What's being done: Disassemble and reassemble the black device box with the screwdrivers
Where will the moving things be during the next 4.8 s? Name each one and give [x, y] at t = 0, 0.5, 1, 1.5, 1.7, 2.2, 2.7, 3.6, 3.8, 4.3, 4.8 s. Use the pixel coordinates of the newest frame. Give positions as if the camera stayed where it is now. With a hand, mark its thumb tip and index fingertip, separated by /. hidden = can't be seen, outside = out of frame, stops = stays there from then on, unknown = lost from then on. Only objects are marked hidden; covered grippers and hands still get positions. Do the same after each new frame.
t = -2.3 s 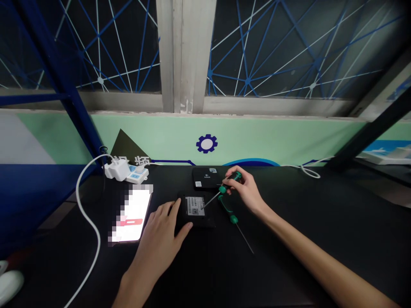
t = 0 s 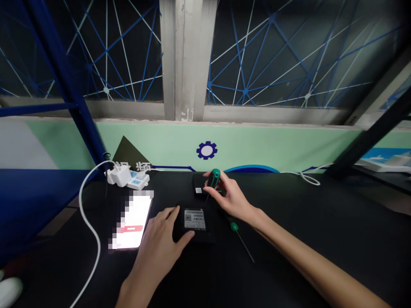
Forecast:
left hand: [188, 228]/[179, 206] [190, 226]/[180, 205] [189, 225]/[180, 205] [189, 226]/[180, 205] [189, 226]/[180, 206] [190, 226]/[180, 206] [190, 225]/[179, 205] [190, 225]/[180, 205] [189, 225]/[181, 206] [186, 212]/[182, 194] [157, 212]/[168, 199]
right hand: [205, 187]/[204, 176] [204, 191]/[201, 187] [199, 194]/[211, 191] [205, 189]/[210, 190] [203, 189]/[214, 189] [204, 189]/[215, 191] [205, 191]/[206, 189] [208, 189]/[208, 185] [208, 191]/[209, 191] [204, 189]/[210, 188] [209, 190]/[206, 187]

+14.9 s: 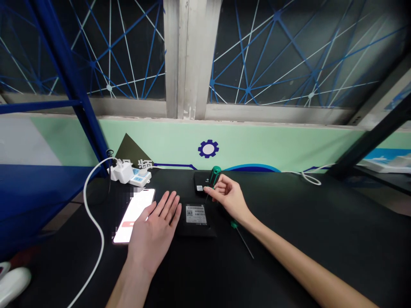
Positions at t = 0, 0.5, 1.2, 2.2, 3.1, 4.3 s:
green and black screwdriver: [213, 181] [214, 181] [223, 195] [223, 190] [216, 188] [219, 184]
right hand: [204, 189]/[219, 189] [206, 189]/[219, 190] [215, 201]/[220, 200] [213, 199]/[216, 201] [204, 203]/[202, 210] [209, 188]/[208, 189]

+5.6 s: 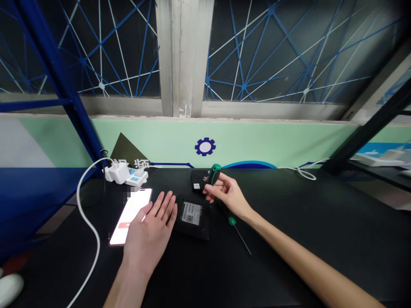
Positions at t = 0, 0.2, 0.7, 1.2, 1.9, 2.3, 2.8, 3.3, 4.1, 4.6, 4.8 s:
left hand: [153, 204]/[160, 193] [153, 203]/[161, 193] [153, 204]/[160, 193] [152, 204]/[157, 192] [153, 205]/[157, 194] [157, 205]/[162, 195] [160, 206]/[164, 197] [162, 205]/[162, 200] stops

